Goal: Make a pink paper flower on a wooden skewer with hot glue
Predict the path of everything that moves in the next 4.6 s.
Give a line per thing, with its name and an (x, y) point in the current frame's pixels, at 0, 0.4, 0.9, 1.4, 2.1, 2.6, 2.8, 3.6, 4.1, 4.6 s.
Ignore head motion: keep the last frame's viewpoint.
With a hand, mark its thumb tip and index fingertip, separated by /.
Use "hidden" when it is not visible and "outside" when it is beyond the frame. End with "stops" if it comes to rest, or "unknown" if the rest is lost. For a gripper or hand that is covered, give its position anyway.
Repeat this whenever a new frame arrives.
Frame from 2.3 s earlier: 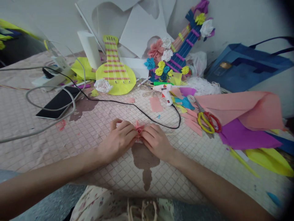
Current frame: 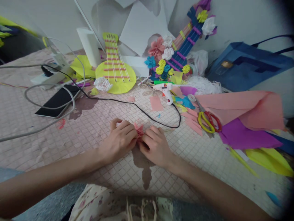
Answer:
wooden skewer: (158, 132) (158, 133) (157, 134) (158, 134) (159, 137) (155, 138) (154, 138) (156, 138) (157, 138) (154, 139)
right hand: (139, 140)/(143, 145) (140, 144)/(143, 147) (140, 140)/(141, 140) (141, 140)/(141, 142) (142, 141)/(141, 143) (143, 142)/(142, 142) (148, 140)/(147, 141) (145, 141)/(144, 143) (140, 142)/(140, 144) (151, 139)/(149, 135)

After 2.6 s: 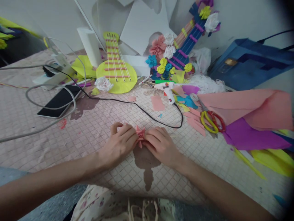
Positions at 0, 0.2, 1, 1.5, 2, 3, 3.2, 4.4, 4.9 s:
wooden skewer: (157, 139) (155, 139) (157, 139) (158, 139) (155, 139) (197, 125) (192, 126) hidden (186, 117)
white hot glue gun: (167, 89) (167, 89) (167, 89) (167, 89) (167, 89) (167, 89) (167, 89) (168, 87) (183, 131)
right hand: (145, 142)/(143, 142) (150, 141)/(149, 141) (146, 142)/(145, 144) (141, 142)/(142, 144) (153, 139)/(150, 135) (203, 136)/(202, 134) (198, 133)/(197, 132) (165, 93)/(166, 95) (180, 143)/(181, 137)

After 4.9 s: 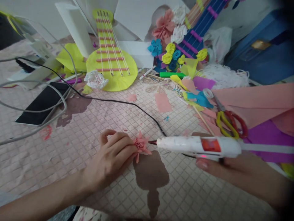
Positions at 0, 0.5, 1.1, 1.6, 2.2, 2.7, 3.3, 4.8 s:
white hot glue gun: (202, 147) (178, 153) (173, 152) (175, 153) (185, 155) (198, 120) (176, 88) (177, 89)
left hand: (136, 153)/(139, 152) (136, 155)/(139, 154) (136, 154)/(140, 154) (137, 154)/(139, 155) (137, 154)/(139, 153) (137, 151)/(142, 154) (136, 150)/(140, 152) (137, 148)/(138, 143)
right hand: (196, 163)/(197, 152) (179, 165)/(181, 164) (174, 164)/(176, 162) (175, 164)/(176, 162) (184, 165)/(188, 164) (189, 131)/(187, 130) (179, 95)/(179, 91) (147, 147)/(144, 132)

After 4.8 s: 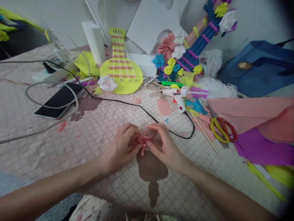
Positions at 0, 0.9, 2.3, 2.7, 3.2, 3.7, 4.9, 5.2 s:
pink paper flower: (143, 141) (144, 141) (144, 142) (143, 143) (146, 126) (144, 130) stops
wooden skewer: (205, 134) (205, 134) (205, 134) (205, 134) (205, 134) (207, 141) (200, 135) (181, 136)
left hand: (141, 143)/(142, 138) (139, 142)/(143, 138) (133, 136)/(137, 130) (134, 137)/(137, 138) (138, 124)/(138, 125) (125, 125)/(137, 122) (130, 117)/(134, 116) (134, 120)/(137, 120)
right hand: (150, 143)/(148, 129) (149, 144)/(147, 129) (157, 137)/(155, 126) (161, 138)/(156, 132) (181, 126)/(176, 125) (201, 122)/(202, 125) (189, 130)/(187, 133) (184, 136)/(185, 139)

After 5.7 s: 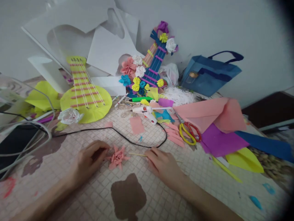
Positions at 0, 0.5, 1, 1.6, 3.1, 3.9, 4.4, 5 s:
wooden skewer: (151, 157) (145, 152) (143, 154) (141, 154) (132, 164) (138, 161) stops
left hand: (107, 150)/(109, 149) (106, 152)/(110, 150) (108, 159)/(110, 159) (106, 161)/(107, 160) (117, 171)/(119, 164) (121, 169)/(126, 161) (119, 174)/(120, 169) (119, 171)/(122, 167)
right hand: (150, 158)/(147, 158) (148, 157)/(143, 154) (145, 158)/(140, 156) (145, 157)/(142, 157) (132, 166)/(129, 167) (135, 164)/(133, 165) stops

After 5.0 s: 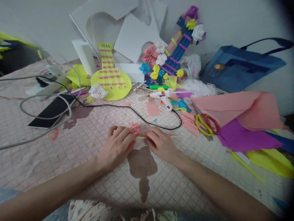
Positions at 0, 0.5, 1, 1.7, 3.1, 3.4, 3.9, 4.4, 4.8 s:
left hand: (135, 140)/(137, 138) (135, 140)/(136, 139) (134, 140)/(135, 140) (135, 140)/(135, 141) (133, 142)/(133, 142) stops
right hand: (147, 139)/(145, 140) (147, 140)/(145, 142) (146, 140)/(145, 142) (144, 142)/(143, 142) (137, 142)/(138, 144) (137, 142)/(138, 145) (138, 144)/(136, 146) (138, 143)/(137, 145) (137, 143)/(138, 144)

